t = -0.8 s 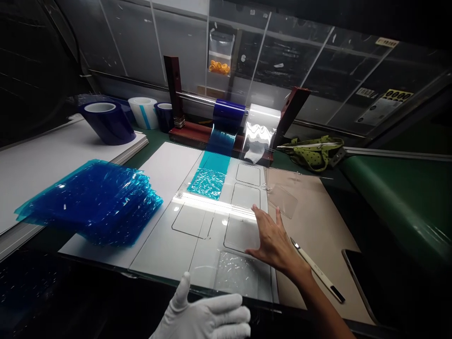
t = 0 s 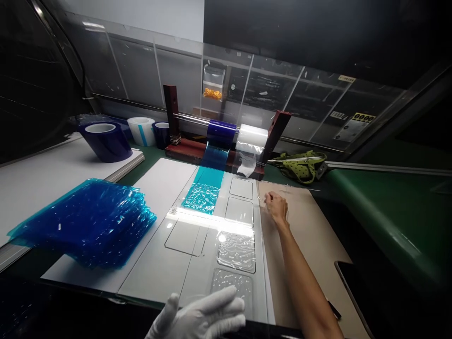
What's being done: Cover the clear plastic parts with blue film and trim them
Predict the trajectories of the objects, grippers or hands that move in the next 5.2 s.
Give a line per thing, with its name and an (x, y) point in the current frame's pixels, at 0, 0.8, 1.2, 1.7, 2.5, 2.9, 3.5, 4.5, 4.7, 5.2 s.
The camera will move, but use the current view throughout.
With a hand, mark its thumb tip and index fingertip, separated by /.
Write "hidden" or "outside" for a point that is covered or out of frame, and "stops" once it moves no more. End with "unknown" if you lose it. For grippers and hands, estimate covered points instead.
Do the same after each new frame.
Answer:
clear plastic part: (274, 202) outside outside (246, 321) (236, 338) outside hidden outside outside outside
white craft knife: (332, 308) (332, 308) (332, 308) (332, 308) (332, 308) (332, 308) (332, 308) outside outside outside
left hand: (169, 283)/(233, 289) (236, 338)/(234, 265) outside/(225, 275) (246, 314)/(238, 254) outside/(235, 270) outside/(226, 268) (230, 290)/(227, 254) outside/(240, 305) outside/(243, 313) outside/(268, 312)
right hand: (265, 193)/(266, 193) (281, 312)/(264, 295) (267, 298)/(255, 322) (261, 289)/(257, 304) (253, 300)/(249, 320) unknown

